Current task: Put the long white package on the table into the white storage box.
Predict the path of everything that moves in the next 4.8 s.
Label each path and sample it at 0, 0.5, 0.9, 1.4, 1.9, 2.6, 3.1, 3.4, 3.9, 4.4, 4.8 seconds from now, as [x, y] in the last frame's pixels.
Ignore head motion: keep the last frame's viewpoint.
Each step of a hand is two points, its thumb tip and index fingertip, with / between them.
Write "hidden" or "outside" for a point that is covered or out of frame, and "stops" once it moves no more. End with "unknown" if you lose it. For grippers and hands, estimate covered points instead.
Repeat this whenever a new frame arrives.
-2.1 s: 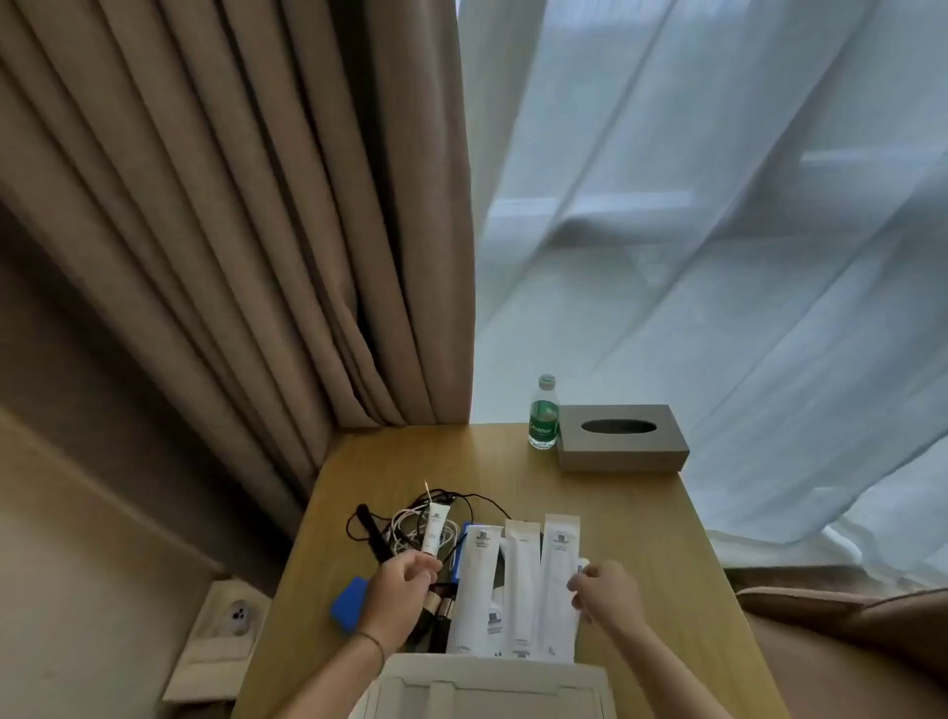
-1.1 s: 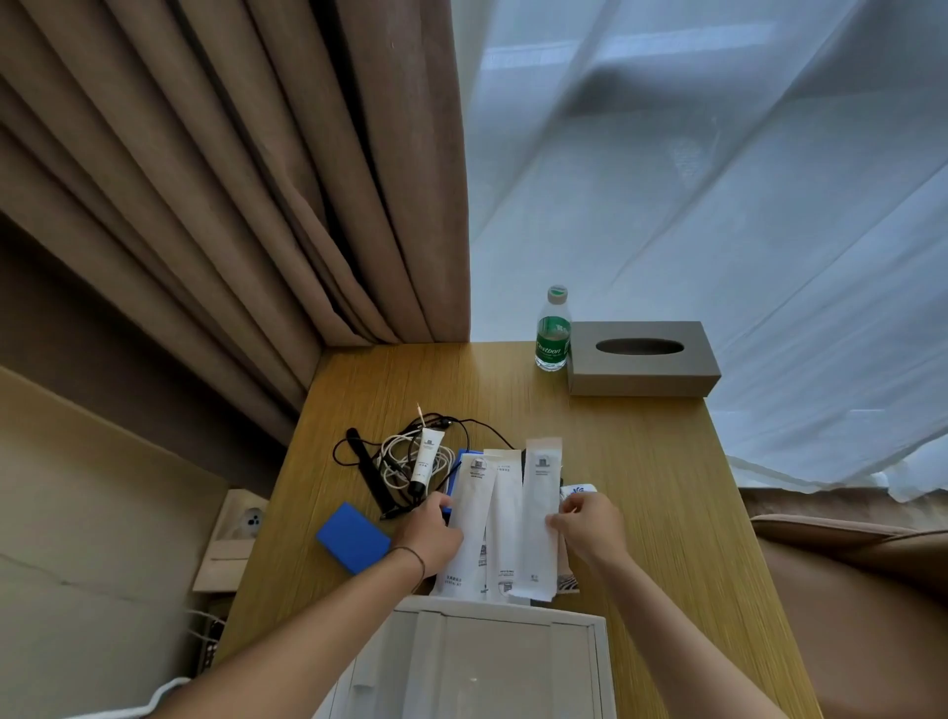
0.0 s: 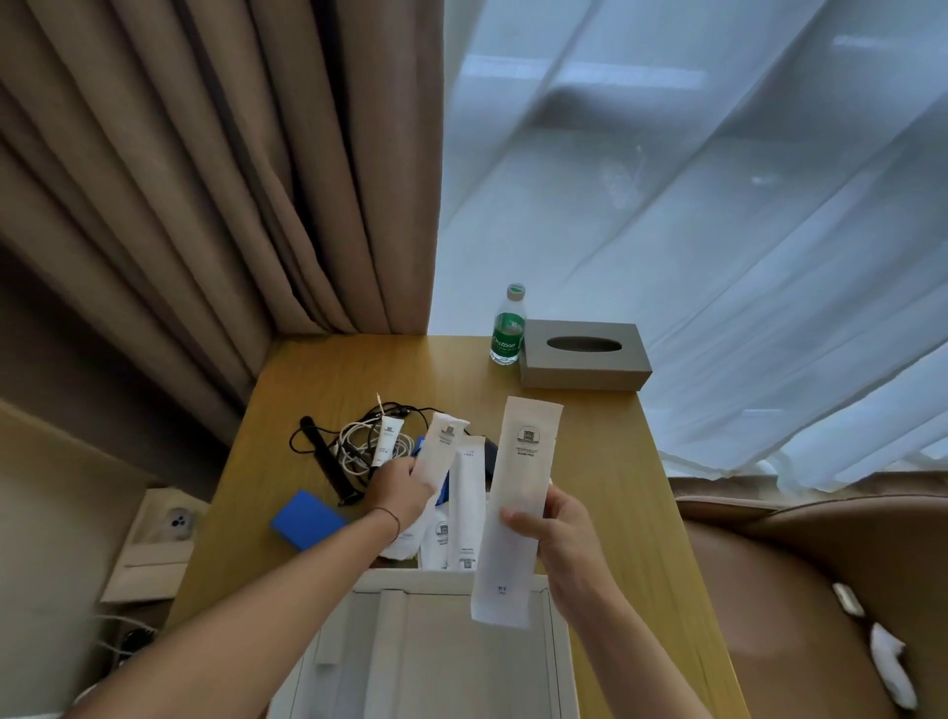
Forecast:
long flat white package: [515, 511] [477, 607] [437, 689] [424, 699] [423, 699] [418, 711] stops
long white toothbrush package: [424, 483] [358, 466] [289, 566] [272, 623] [320, 645] [452, 699] [465, 696] stops
left hand: [428, 484]/[429, 482] [368, 459]/[354, 450] [294, 553]/[281, 543] [274, 612]/[263, 599] [315, 649]/[315, 626] [451, 692]/[452, 665] [471, 685]/[452, 681] [464, 686]/[436, 671] [425, 623]/[430, 635] [380, 546]/[392, 547] [392, 530]/[404, 532]
right hand: [501, 515]/[499, 486] [465, 605]/[465, 582] [430, 662]/[430, 639] [428, 685]/[428, 670] [422, 677]/[452, 666] [486, 670]/[477, 680] [491, 680]/[482, 687] [492, 669]/[482, 679] [482, 515]/[473, 520] [448, 495]/[482, 498] [461, 489]/[478, 474]

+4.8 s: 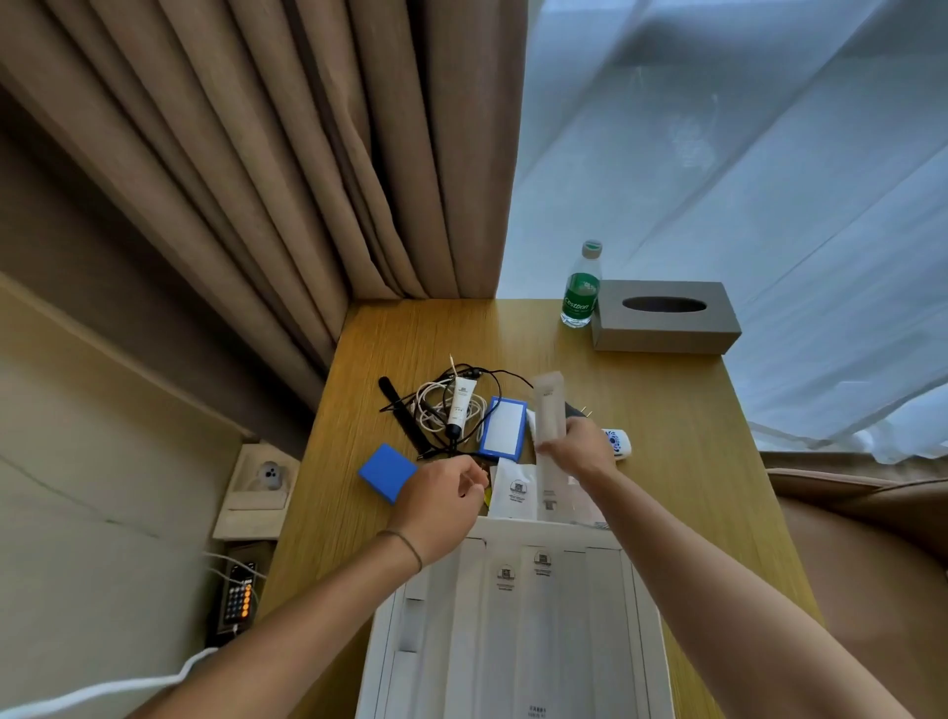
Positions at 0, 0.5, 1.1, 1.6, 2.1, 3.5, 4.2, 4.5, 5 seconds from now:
long white toothbrush package: [551, 445] [587, 453] [610, 545] [586, 599] [565, 649] stops
small white sachet: [514, 492] [521, 494] [517, 488] [492, 471] [435, 572] [482, 638] [513, 690] [509, 680] [509, 680]
left hand: [475, 481]/[486, 483] [515, 486]/[490, 474] [528, 482]/[497, 470] [499, 458]/[491, 444] [445, 557]/[439, 540] [493, 614]/[490, 587] [514, 661]/[500, 628] [510, 655]/[499, 621] [512, 527]/[514, 527]
right hand: [536, 447]/[553, 434] [577, 442]/[581, 432] [599, 526]/[600, 510] [578, 576]/[575, 577] [571, 624]/[565, 656] [574, 618]/[570, 626] [569, 599]/[564, 603] [560, 599]/[549, 582] [551, 474]/[539, 480]

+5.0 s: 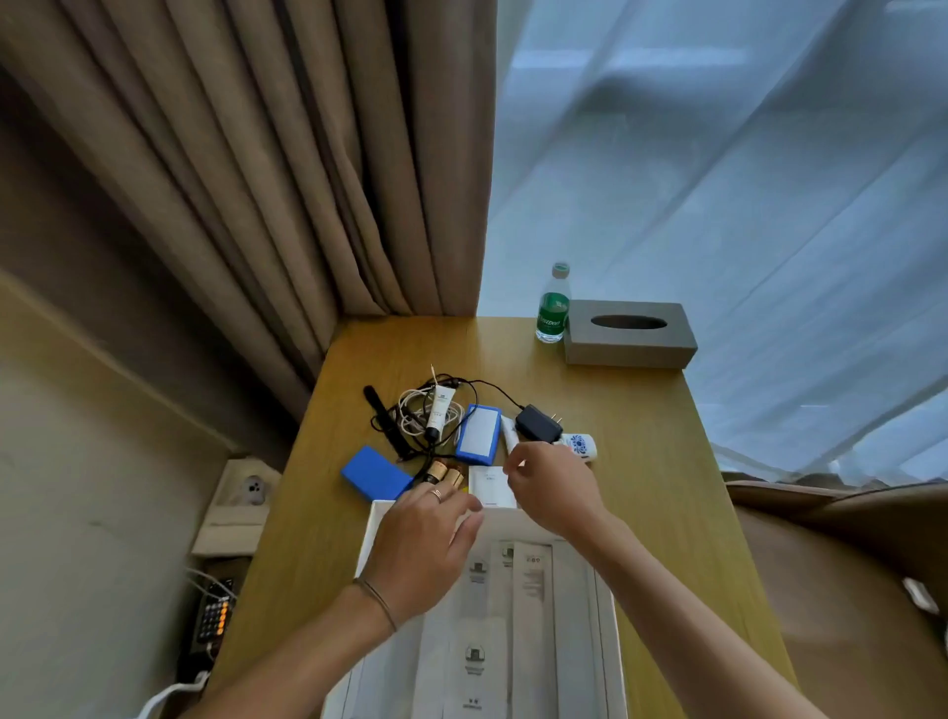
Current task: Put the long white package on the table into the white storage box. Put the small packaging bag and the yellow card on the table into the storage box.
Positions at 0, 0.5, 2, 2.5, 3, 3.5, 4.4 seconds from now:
small white sachet: [490, 486] [490, 492] [622, 459] [620, 463] [575, 489] [494, 577] [484, 587]
pale pink pouch with patterned edge: [546, 488] [546, 488] [551, 497] [540, 479] [532, 421] [439, 454] [414, 560]
left hand: [477, 505]/[480, 509] [445, 466]/[449, 476] [568, 492]/[520, 480] [561, 475]/[552, 471] [546, 415]/[540, 411] [442, 445]/[442, 440] [415, 552]/[419, 538]
right hand: [516, 465]/[507, 471] [488, 499]/[496, 473] [626, 457]/[623, 450] [619, 474]/[626, 460] [584, 480]/[573, 468] [502, 589]/[493, 563] [489, 570]/[512, 572]

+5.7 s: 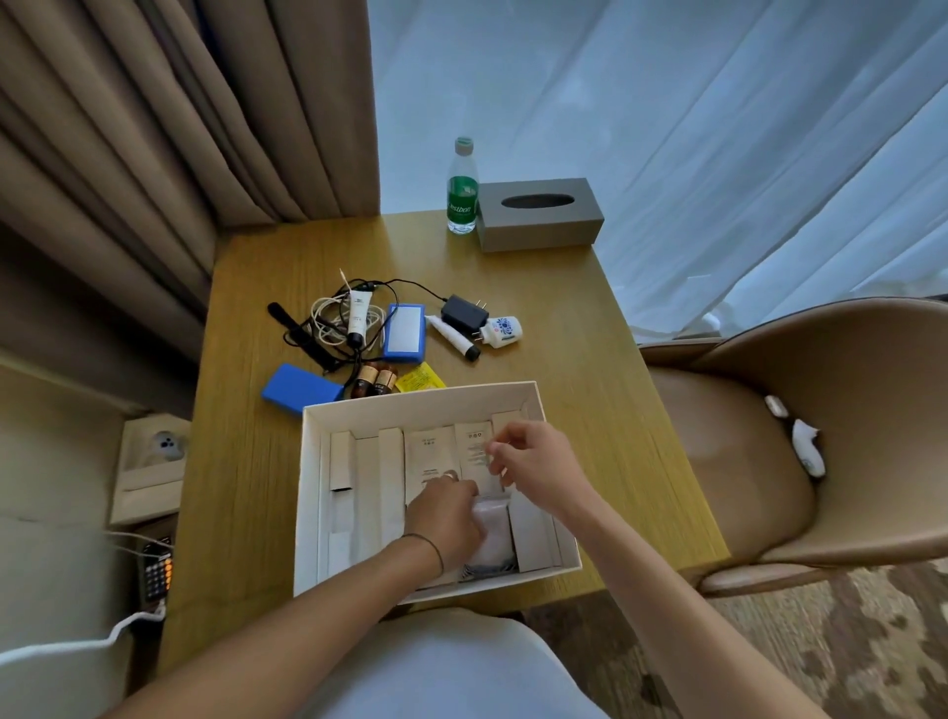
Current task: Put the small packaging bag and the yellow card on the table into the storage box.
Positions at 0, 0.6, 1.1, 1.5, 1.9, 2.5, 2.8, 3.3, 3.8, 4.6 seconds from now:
yellow card packet: [421, 381] [421, 381] [421, 381] [417, 390] [421, 391] [407, 335] [416, 332] [447, 382] [467, 452] [463, 465]
white tube with black cap: [357, 317] [357, 317] [357, 317] [357, 317] [357, 317] [360, 306] [357, 305] [346, 264] [340, 356] [373, 534]
left hand: [478, 516]/[480, 506] [469, 432]/[478, 425] [362, 349]/[375, 346] [326, 350]/[338, 345] [329, 342]/[341, 340] [365, 313]/[348, 297] [371, 315]/[348, 298] [351, 267]/[345, 264] [356, 364]/[332, 328] [388, 490]/[391, 483]
right hand: [495, 443]/[488, 452] [472, 370]/[464, 378] [433, 353]/[435, 349] [406, 385]/[426, 373] [418, 377]/[418, 371] [414, 332]/[402, 317] [419, 334]/[416, 319] [466, 379]/[453, 362] [491, 434]/[479, 438] [442, 459]/[432, 455]

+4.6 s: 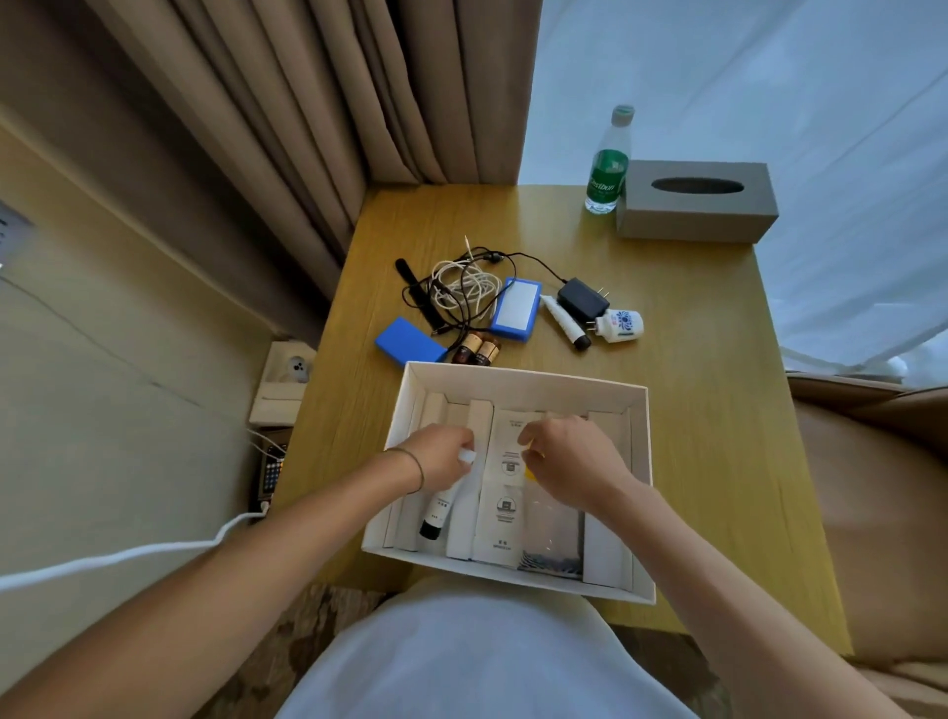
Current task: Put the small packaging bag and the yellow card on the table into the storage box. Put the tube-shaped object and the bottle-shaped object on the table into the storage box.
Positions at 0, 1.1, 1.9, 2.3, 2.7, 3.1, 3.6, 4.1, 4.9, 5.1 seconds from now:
white tube with black cap and dense print: [564, 322] [557, 313] [558, 315] [542, 320] [525, 322] [499, 350] [486, 399] [451, 478] [442, 507] [440, 506]
small brown bottle with gold cap: [467, 348] [467, 348] [467, 348] [467, 348] [463, 352] [467, 349] [471, 344] [414, 299] [423, 401] [450, 425]
left hand: [468, 458]/[472, 452] [466, 459]/[468, 453] [454, 335]/[466, 336] [459, 323]/[470, 318] [474, 332]/[468, 323] [470, 338]/[469, 326] [478, 346]/[457, 339] [421, 300]/[413, 295] [433, 393]/[429, 373] [459, 419]/[454, 401]
right hand: [527, 442]/[517, 436] [578, 320]/[571, 324] [552, 312]/[564, 325] [532, 316]/[529, 323] [513, 319]/[507, 320] [503, 347]/[510, 346] [478, 369]/[484, 377] [437, 453]/[458, 429] [442, 455]/[444, 429] [486, 445]/[477, 428]

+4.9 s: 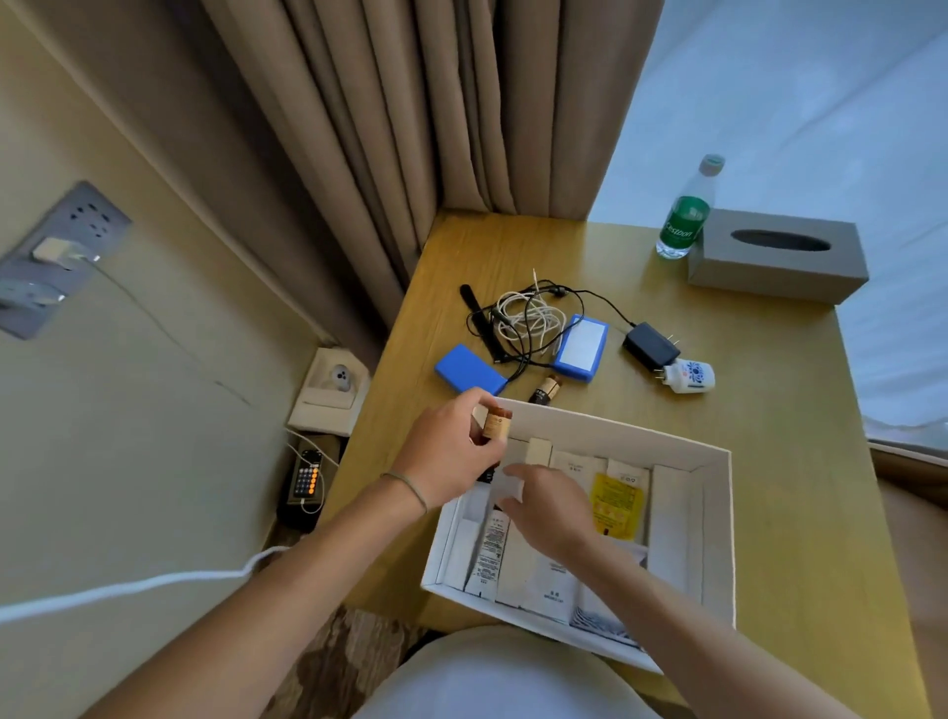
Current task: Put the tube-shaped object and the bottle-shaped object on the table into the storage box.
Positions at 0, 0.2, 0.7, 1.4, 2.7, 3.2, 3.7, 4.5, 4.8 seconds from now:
small brown bottle with gold cap: [493, 439] [514, 464] [514, 467] [514, 471] [514, 471] [514, 471] [514, 471] hidden hidden
small brown bottle with gold cap: [545, 391] [545, 391] [545, 391] [540, 390] [754, 377] [778, 410] [727, 395] [504, 469] [501, 457]
white plug-in device with blue logo: [690, 377] [690, 377] [690, 377] [690, 377] [690, 377] [679, 384] [623, 331] [475, 367] [458, 400]
left hand: [505, 433]/[502, 410] [525, 460]/[521, 440] [523, 447]/[525, 441] [470, 385]/[478, 369] [684, 369]/[693, 358] [689, 385]/[700, 362] [669, 340]/[643, 306] [482, 372]/[471, 345] [462, 407]/[450, 379]
right hand: [500, 493]/[502, 466] [546, 489]/[536, 469] [579, 495]/[569, 482] [550, 379]/[547, 380] [746, 372]/[772, 382] [766, 403]/[794, 416] [714, 386]/[737, 403] [502, 467]/[521, 469] [491, 460]/[500, 467]

